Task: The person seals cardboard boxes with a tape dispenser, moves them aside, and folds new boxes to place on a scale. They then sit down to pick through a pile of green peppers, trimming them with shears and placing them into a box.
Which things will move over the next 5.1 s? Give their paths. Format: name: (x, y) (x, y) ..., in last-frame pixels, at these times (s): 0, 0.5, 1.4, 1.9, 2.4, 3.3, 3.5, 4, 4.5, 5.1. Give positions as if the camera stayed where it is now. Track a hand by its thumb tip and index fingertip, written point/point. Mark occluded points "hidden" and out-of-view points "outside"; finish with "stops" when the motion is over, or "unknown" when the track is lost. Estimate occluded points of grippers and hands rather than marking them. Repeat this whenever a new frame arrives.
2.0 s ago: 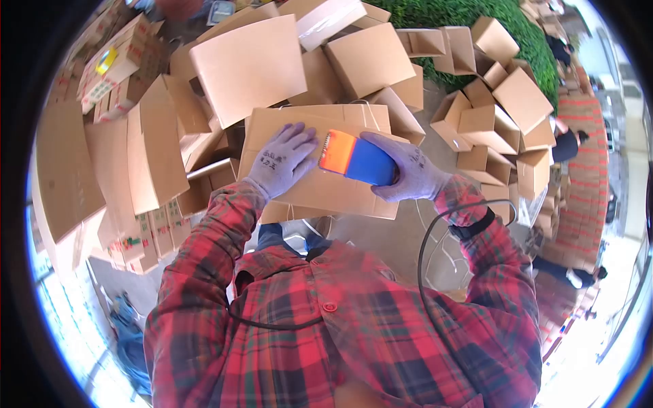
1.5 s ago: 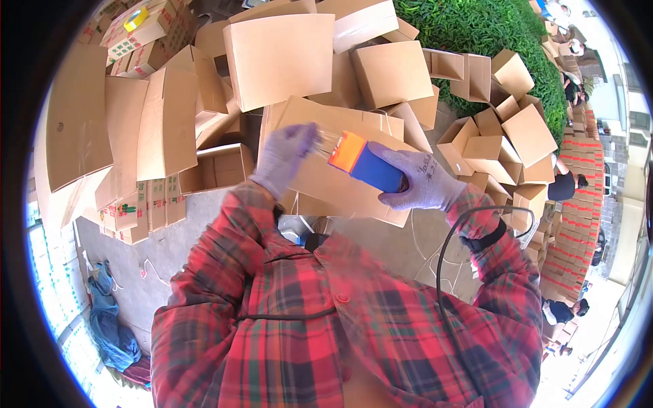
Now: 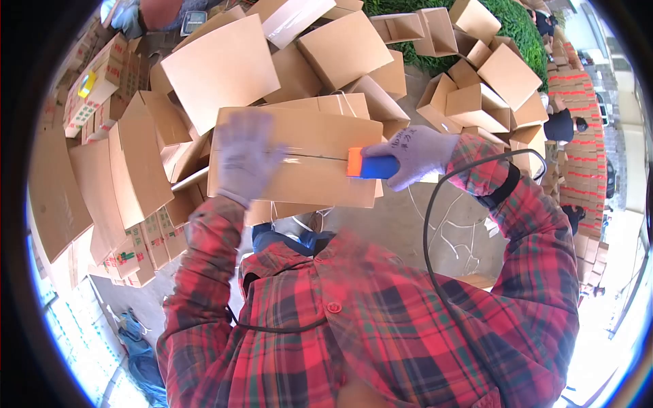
blue and orange tape dispenser: (371, 164) (423, 180) (386, 231) (408, 224) (429, 241) (423, 259) (424, 280) (360, 286) (376, 314) (438, 282)
brown cardboard box: (298, 157) (312, 153) (309, 155) (308, 182) (299, 172) (298, 109) (305, 110) (312, 113) (327, 119) (468, 160)
left hand: (283, 148)/(266, 116) (329, 177)/(331, 147) (258, 126)/(239, 91) (258, 159)/(242, 122) (241, 158)/(225, 134) (251, 99)/(232, 102) (276, 78)/(264, 77) (290, 86)/(282, 86) (310, 90)/(298, 95) (471, 147)/(452, 139)
right hand: (396, 181)/(367, 153) (440, 199)/(420, 170) (382, 235)/(383, 214) (393, 255)/(431, 217) (421, 251)/(448, 239) (416, 264)/(433, 259) (419, 282)/(434, 282) (354, 286)/(370, 290) (374, 313)/(386, 320) (434, 284)/(449, 288)

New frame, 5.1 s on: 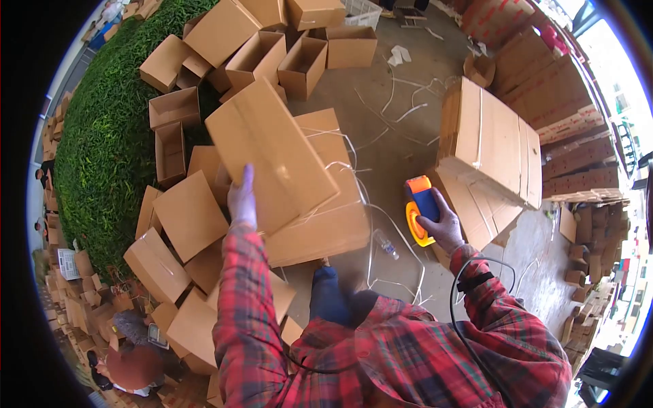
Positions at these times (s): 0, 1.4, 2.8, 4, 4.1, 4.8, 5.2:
blue and orange tape dispenser: (420, 207) (459, 215) (456, 187) (348, 116) stops
brown cardboard box: (271, 155) (285, 124) (336, 98) (192, 163) (206, 174) (235, 189) (223, 187)
white plastic strap: hidden hidden (287, 167) (231, 76) (250, 82) (196, 139) (160, 167)
left hand: (250, 163)/(249, 170) (278, 106)/(272, 122) (352, 94)/(324, 123) (164, 196)/(178, 185) (172, 213)/(185, 201) (206, 197)/(170, 202) (188, 216)/(173, 224)
right hand: (419, 218)/(434, 188) (467, 212)/(481, 199) (457, 191)/(473, 166) (333, 116)/(336, 94) (295, 101)/(296, 82) (217, 145)/(216, 141) (176, 153)/(176, 150)

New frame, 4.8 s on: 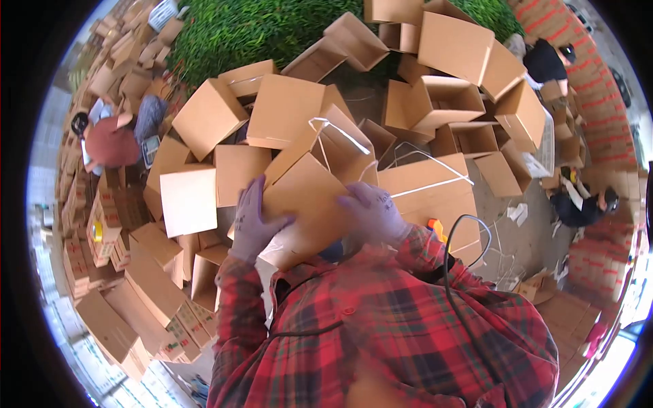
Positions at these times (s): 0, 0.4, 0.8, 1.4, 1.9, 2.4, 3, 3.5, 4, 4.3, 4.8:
brown cardboard box: (316, 189) (317, 168) (215, 191) (210, 183) (267, 175) (217, 160) (268, 317) (263, 271) stops
white plastic strap: (337, 138) (286, 120) (369, 136) hidden hidden hidden hidden hidden hidden hidden hidden
brown cardboard box: (299, 200) (299, 200) (299, 200) (299, 200) (299, 200) (299, 200) (299, 200) (299, 200) (284, 207) (262, 278) (243, 348)
brown cardboard box: (287, 110) (287, 110) (287, 110) (287, 110) (287, 110) (287, 110) (287, 110) (283, 118) (281, 111) (239, 138) (193, 242)
left hand: (289, 216)/(261, 178) (263, 185)/(247, 168) (180, 199)/(172, 202) (163, 206)/(151, 210) (202, 160)/(192, 160) (191, 187)/(195, 189) (246, 301)/(251, 299) (256, 229)/(251, 242) (262, 239)/(263, 241) (252, 333)/(257, 329) (260, 336)/(259, 330)
right hand: (340, 202)/(344, 189) (308, 151)/(311, 146) (472, 157)/(478, 167) (352, 118)/(368, 105) (236, 140)/(244, 143) (214, 172)/(200, 180) (256, 173)/(251, 170) (261, 139)/(242, 131) (272, 124)/(270, 116) (200, 125)/(203, 119) (186, 216)/(191, 223)

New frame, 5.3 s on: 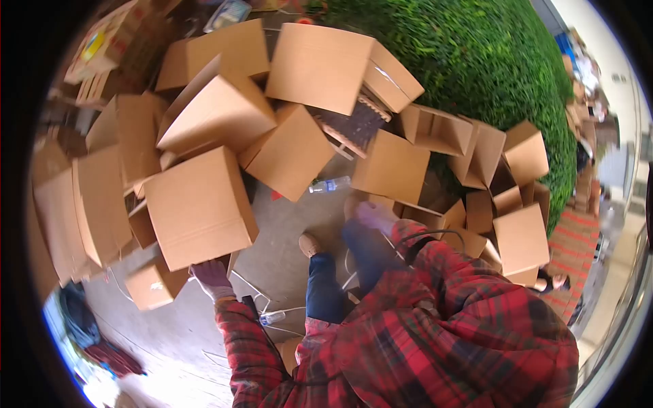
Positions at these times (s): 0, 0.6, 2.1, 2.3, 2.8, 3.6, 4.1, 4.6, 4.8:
brown cardboard box: (200, 207) (218, 201) stops
brown cardboard box: (319, 67) (329, 65) (222, 63) stops
brown cardboard box: (477, 153) (477, 153) (516, 145) (542, 160) (551, 159) (422, 73) (302, 93) (144, 124) (131, 179)
brown cardboard box: (418, 219) (418, 219) (418, 219) (418, 219) (418, 219) (418, 219) (416, 219) (471, 201) (483, 144)
left hand: (190, 267)/(196, 258) (361, 112)/(344, 92) (295, 113)/(265, 111) (273, 155)/(245, 163) (464, 121)/(451, 100) (422, 69)/(403, 69) (290, 100)/(282, 112) (170, 202)/(159, 207) (148, 250)/(134, 250)
right hand: (365, 206)/(364, 209) (430, 145)/(434, 149) (547, 166)/(543, 164) (562, 186)/(560, 186) (572, 186)/(569, 184) (453, 193)/(447, 197) (421, 210)/(419, 210) (483, 202)/(481, 200) (499, 169)/(497, 166)

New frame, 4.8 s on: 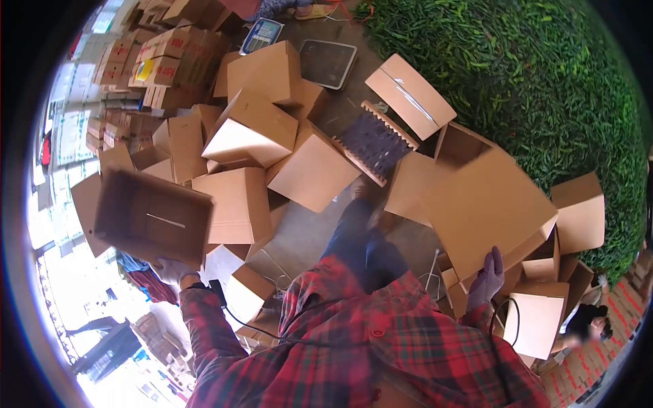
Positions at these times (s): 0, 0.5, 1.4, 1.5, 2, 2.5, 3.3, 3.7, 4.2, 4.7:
brown cardboard box: (153, 217) (171, 269) (137, 170) (157, 159) stops
brown cardboard box: (488, 212) (218, 124) (208, 150) stops
brown cardboard box: (462, 145) (462, 145) (462, 145) (462, 145) (462, 145) (475, 157) (507, 189) (498, 170) (454, 123) (457, 147)
brown cardboard box: (410, 96) (410, 96) (410, 96) (410, 96) (410, 96) (410, 96) (420, 101) (435, 136) (353, 147) (312, 113)
left hand: (156, 255)/(153, 251) (180, 297)/(180, 296) (128, 214)/(118, 205) (148, 195)/(135, 184) (263, 132)/(258, 117) (388, 147)/(383, 133) (422, 129)/(433, 110) (402, 151)/(400, 145) (335, 177)/(336, 178) (287, 149)/(286, 143)
right hand: (490, 253)/(493, 246) (251, 139)/(252, 131) (418, 167)/(418, 165) (409, 177)/(412, 175) (425, 195)/(431, 195) (459, 178)/(459, 168) (489, 224)/(491, 222) (469, 192)/(469, 190) (449, 176)/(452, 166) (488, 166)/(487, 164)

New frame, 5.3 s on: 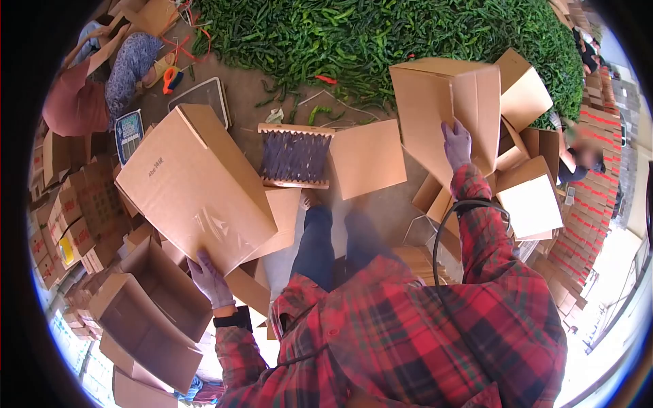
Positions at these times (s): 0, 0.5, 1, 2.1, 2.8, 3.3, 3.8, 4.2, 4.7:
brown cardboard box: (446, 117) (414, 139) (448, 134) (438, 159) (464, 63) outside hidden outside outside
brown cardboard box: (196, 189) (195, 191) (198, 173) (255, 159) (244, 155) (276, 139) (269, 79) (285, 42) (341, 33)
brown cardboard box: (367, 158) (367, 158) (367, 158) (391, 141) (404, 106) outside hidden outside outside
left hand: (198, 250)/(196, 243) (190, 254)/(189, 246) (182, 246)/(187, 238) (242, 193)/(217, 190) (245, 160)/(213, 127) (260, 123)/(235, 101) (294, 84)/(282, 91) (329, 44)/(320, 49) (366, 34)/(361, 34)
right hand: (444, 123)/(444, 117) (425, 134)/(426, 129) (450, 123)/(462, 113) (406, 167)/(408, 165) (458, 123)/(456, 119) (470, 16)/(469, 15) unknown

